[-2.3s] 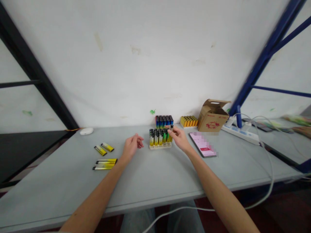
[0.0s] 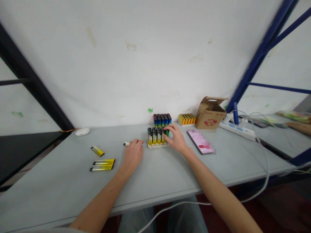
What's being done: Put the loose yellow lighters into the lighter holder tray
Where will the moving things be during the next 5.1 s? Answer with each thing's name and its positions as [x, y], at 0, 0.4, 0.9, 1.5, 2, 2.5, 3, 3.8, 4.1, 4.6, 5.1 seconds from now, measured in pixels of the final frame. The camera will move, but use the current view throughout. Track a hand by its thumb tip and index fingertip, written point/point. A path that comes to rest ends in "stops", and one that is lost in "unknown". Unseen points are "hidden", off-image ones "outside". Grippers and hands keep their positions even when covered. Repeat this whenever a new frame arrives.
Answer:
yellow and silver lighter: [128, 144] [132, 142] [141, 145] [140, 146] [140, 145] [156, 138] [173, 131] [174, 132] [176, 132] [172, 133] [170, 134]
left hand: [141, 145]/[143, 144] [144, 145]/[146, 143] [143, 144]/[143, 146] [142, 144]/[137, 147] [139, 146]/[137, 148] [154, 143]/[153, 140] [145, 138]/[146, 137] stops
right hand: [165, 135]/[163, 130] [165, 135]/[164, 130] [163, 138]/[165, 125] [162, 140]/[166, 125] [161, 140]/[165, 125] [156, 142]/[153, 135] [170, 124]/[169, 129] [174, 124]/[175, 133] [174, 125]/[176, 133] [171, 127]/[173, 134] [170, 127]/[169, 134]

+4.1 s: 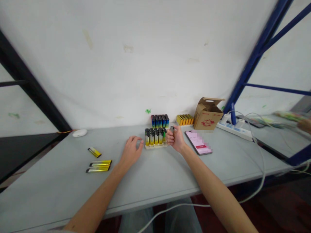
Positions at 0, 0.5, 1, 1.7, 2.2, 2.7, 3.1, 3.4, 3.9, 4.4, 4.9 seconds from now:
yellow and silver lighter: [172, 133] [169, 134] [167, 135] [166, 134] [166, 137] [165, 137] [165, 137] [165, 137] [165, 138] [165, 138] hidden
yellow and silver lighter: [95, 152] [95, 152] [95, 152] [95, 152] [95, 152] [95, 152] [95, 152] [92, 150] [103, 142] [129, 131] [150, 140]
left hand: [142, 141]/[142, 140] [143, 141]/[143, 140] [143, 141]/[143, 140] [140, 141]/[140, 140] [140, 141]/[141, 141] [137, 141]/[136, 137] [127, 141]/[120, 137] [116, 141]/[106, 139] [107, 147]/[103, 136] [126, 134]/[121, 125] [147, 141]/[146, 130]
right hand: [171, 125]/[173, 134] [168, 128]/[170, 134] [167, 128]/[166, 135] [165, 132]/[163, 132] [166, 137]/[165, 133] [166, 137]/[166, 133] [166, 137]/[167, 133] [166, 138]/[167, 132] [165, 139]/[166, 130] [166, 132]/[164, 129] [154, 138]/[155, 141]

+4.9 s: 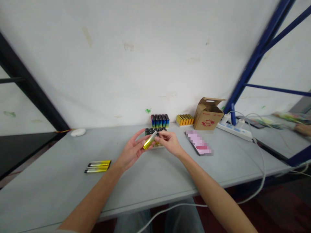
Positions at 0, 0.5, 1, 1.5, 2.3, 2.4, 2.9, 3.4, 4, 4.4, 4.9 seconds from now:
yellow and silver lighter: [150, 140] [171, 129] [169, 131] [170, 133] [168, 136] [168, 135] [167, 136] [165, 136] [163, 137] [158, 138] [151, 141]
left hand: [147, 141]/[146, 130] [135, 133]/[138, 135] [143, 146]/[142, 141] [144, 148]/[145, 146] [145, 147]/[145, 146] [145, 147]/[145, 146] [145, 146]/[145, 145] [145, 146]/[144, 147] [144, 146]/[143, 147] [143, 146]/[143, 144] [142, 147]/[141, 144]
right hand: [154, 138]/[155, 141] [171, 123]/[169, 124] [169, 125]/[165, 124] [171, 124]/[171, 135] [168, 128]/[168, 137] [167, 128]/[167, 137] [166, 131]/[166, 136] [165, 131]/[165, 136] [164, 130]/[160, 134] [157, 135]/[155, 137] [150, 144]/[149, 139]

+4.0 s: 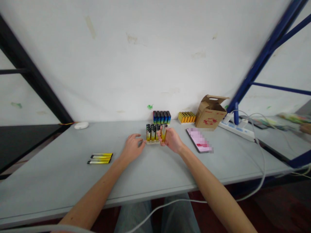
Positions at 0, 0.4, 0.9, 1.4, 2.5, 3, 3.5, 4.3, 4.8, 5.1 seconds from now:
yellow and silver lighter: [164, 133] [159, 133] [152, 137] [153, 137] [157, 134] [157, 134] [157, 134] hidden hidden hidden
yellow and silver lighter: [102, 156] [102, 156] [102, 156] [102, 156] [137, 143] [138, 138] [137, 138] [137, 126] [157, 131] [165, 131]
yellow and silver lighter: [99, 161] [99, 161] [99, 161] [99, 161] [134, 136] stops
left hand: [145, 141]/[144, 143] [144, 141]/[144, 139] [142, 142]/[142, 139] [136, 145]/[128, 138] [138, 145]/[143, 144] [139, 134]/[136, 135] [140, 140]/[138, 138] [133, 130]/[136, 130] [147, 137]/[149, 141] [141, 136]/[144, 140]
right hand: [165, 126]/[161, 130] [158, 131]/[156, 133] [151, 140]/[150, 135] [151, 139]/[149, 135] [161, 131]/[159, 127] [162, 131]/[160, 127] [163, 131]/[161, 127] [159, 132]/[158, 127] [162, 125]/[156, 128] [166, 122]/[164, 125]

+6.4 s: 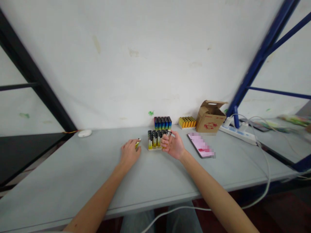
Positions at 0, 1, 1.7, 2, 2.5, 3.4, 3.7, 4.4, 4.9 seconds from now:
yellow and silver lighter: [168, 138] [167, 142] [165, 141] [165, 142] [163, 140] [156, 143] stops
left hand: [138, 146]/[140, 141] [140, 146]/[138, 141] [139, 146]/[138, 141] [138, 146]/[138, 141] [136, 145]/[139, 137] [142, 144]/[140, 134] [143, 145]/[142, 137] [144, 145]/[144, 145] [144, 145]/[144, 145]
right hand: [169, 129]/[169, 139] [166, 133]/[167, 139] [165, 135]/[164, 140] [166, 133]/[163, 139] [161, 136]/[159, 137] [154, 146]/[154, 140] [156, 145]/[153, 138] stops

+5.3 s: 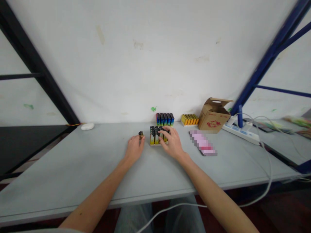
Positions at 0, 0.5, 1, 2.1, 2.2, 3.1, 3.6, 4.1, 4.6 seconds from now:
yellow and silver lighter: [141, 136] [151, 140] [176, 130] [171, 134] [172, 134] [173, 135] [171, 135] [173, 134] [171, 135]
left hand: [144, 137]/[144, 141] [154, 142]/[150, 146] [152, 141]/[152, 139] [148, 139]/[148, 143] stops
right hand: [161, 138]/[158, 133] [155, 141]/[153, 139] [177, 125]/[172, 128] [174, 125]/[173, 134] [175, 124]/[173, 135] [171, 127]/[173, 137] [170, 129]/[171, 137] [174, 125]/[173, 136] [169, 130]/[170, 138]

